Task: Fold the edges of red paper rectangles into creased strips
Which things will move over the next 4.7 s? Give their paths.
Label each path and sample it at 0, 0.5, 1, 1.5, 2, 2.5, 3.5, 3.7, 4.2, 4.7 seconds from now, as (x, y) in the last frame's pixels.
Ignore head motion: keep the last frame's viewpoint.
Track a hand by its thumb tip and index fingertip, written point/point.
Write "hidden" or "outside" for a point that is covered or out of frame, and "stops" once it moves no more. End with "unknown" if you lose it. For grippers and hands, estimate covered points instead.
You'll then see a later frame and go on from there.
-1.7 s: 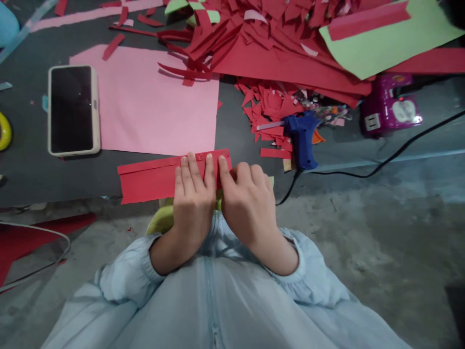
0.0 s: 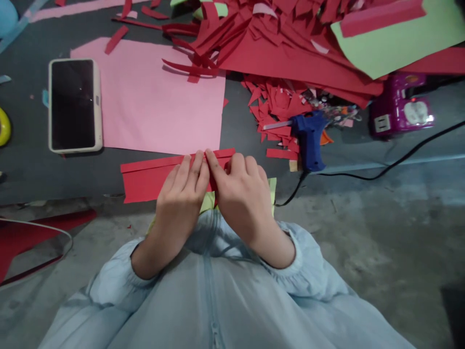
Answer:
left hand: (197, 186)/(208, 158) (193, 188)/(198, 163) (177, 191)/(184, 163) (182, 191)/(183, 165) (198, 189)/(201, 160) (194, 189)/(193, 161) (145, 199)/(137, 171) (149, 202)/(134, 172) (202, 189)/(206, 161) (203, 187)/(206, 160)
right hand: (220, 174)/(208, 151) (238, 175)/(231, 151) (244, 179)/(243, 149) (213, 176)/(194, 152) (224, 176)/(213, 152) (225, 177)/(214, 152) (229, 181)/(217, 155) (229, 182)/(215, 154) (224, 181)/(213, 157) (240, 175)/(235, 150)

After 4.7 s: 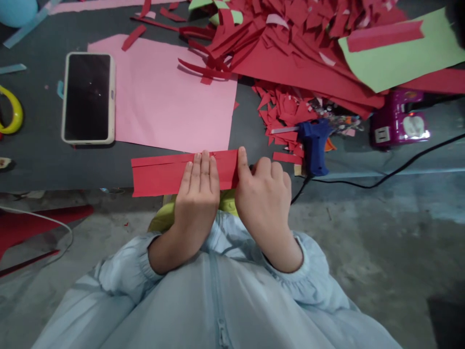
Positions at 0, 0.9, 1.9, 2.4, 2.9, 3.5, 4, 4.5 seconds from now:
red paper rectangle with folded edges: (188, 173) (192, 175) (195, 170) (248, 162) (209, 155) (194, 154) stops
left hand: (210, 185)/(214, 158) (165, 188)/(160, 163) (161, 199)/(166, 184) (237, 216)/(230, 206) (208, 215)/(209, 199) (179, 200)/(180, 177) (196, 199)/(197, 172) (211, 194)/(214, 166)
right hand: (247, 175)/(243, 150) (246, 177)/(242, 152) (254, 183)/(252, 154) (237, 196)/(239, 204) (248, 150)/(234, 147) (285, 148)/(270, 132) (238, 189)/(231, 169) (230, 189)/(222, 168)

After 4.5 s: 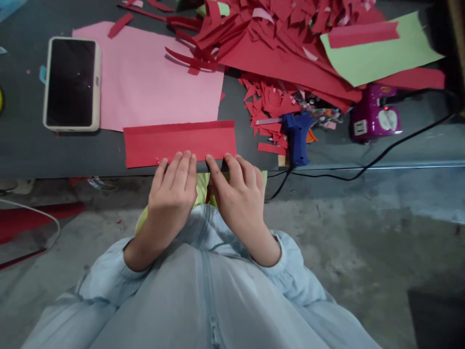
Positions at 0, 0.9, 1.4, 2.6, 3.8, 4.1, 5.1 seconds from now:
left hand: (196, 185)/(199, 157) (199, 190)/(206, 164) (199, 190)/(207, 162) (188, 189)/(190, 160) (174, 189)/(177, 164) stops

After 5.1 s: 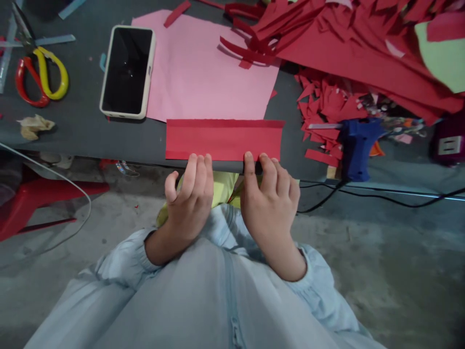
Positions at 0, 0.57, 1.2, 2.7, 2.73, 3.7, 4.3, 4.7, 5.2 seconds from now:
left hand: (206, 182)/(216, 154) (200, 183)/(208, 155) (197, 184)/(205, 156) (179, 184)/(181, 154) (181, 184)/(183, 154) (182, 186)/(190, 157) (182, 186)/(189, 157) (185, 184)/(191, 155) (187, 181)/(194, 156)
right hand: (249, 180)/(248, 156) (249, 181)/(247, 155) (251, 181)/(248, 155) (237, 184)/(233, 158) (234, 184)/(229, 158) (266, 184)/(269, 155) stops

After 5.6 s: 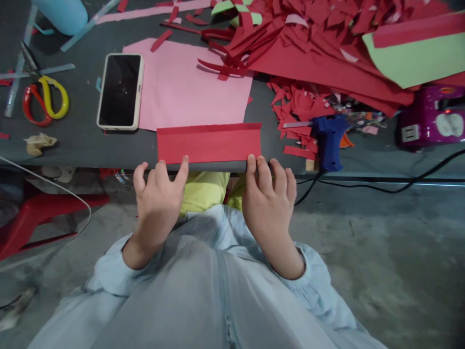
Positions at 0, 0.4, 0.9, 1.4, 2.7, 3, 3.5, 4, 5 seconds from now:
left hand: (179, 181)/(187, 159) (177, 175)/(183, 162) (183, 164)/(176, 165) (183, 162)/(180, 160) (182, 161)/(180, 165) (186, 161)/(180, 160) (184, 164)/(182, 167) (178, 168)/(178, 167) (178, 172)/(179, 175)
right hand: (250, 183)/(251, 156) (250, 182)/(251, 156) (251, 182)/(251, 157) (252, 182)/(251, 156) (254, 181)/(251, 156) (253, 182)/(251, 156) (210, 183)/(201, 163) (208, 183)/(197, 164) (207, 180)/(196, 164)

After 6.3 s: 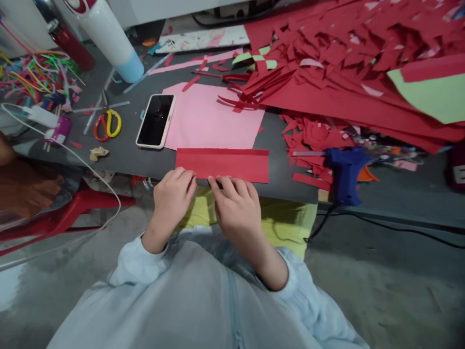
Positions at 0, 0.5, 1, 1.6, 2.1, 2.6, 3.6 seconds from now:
left hand: (194, 179)/(195, 180) (195, 180)/(194, 181) (192, 188)/(197, 179) (195, 178)/(195, 177) (199, 177)/(198, 177) (191, 177)/(194, 176) (190, 174)/(191, 179)

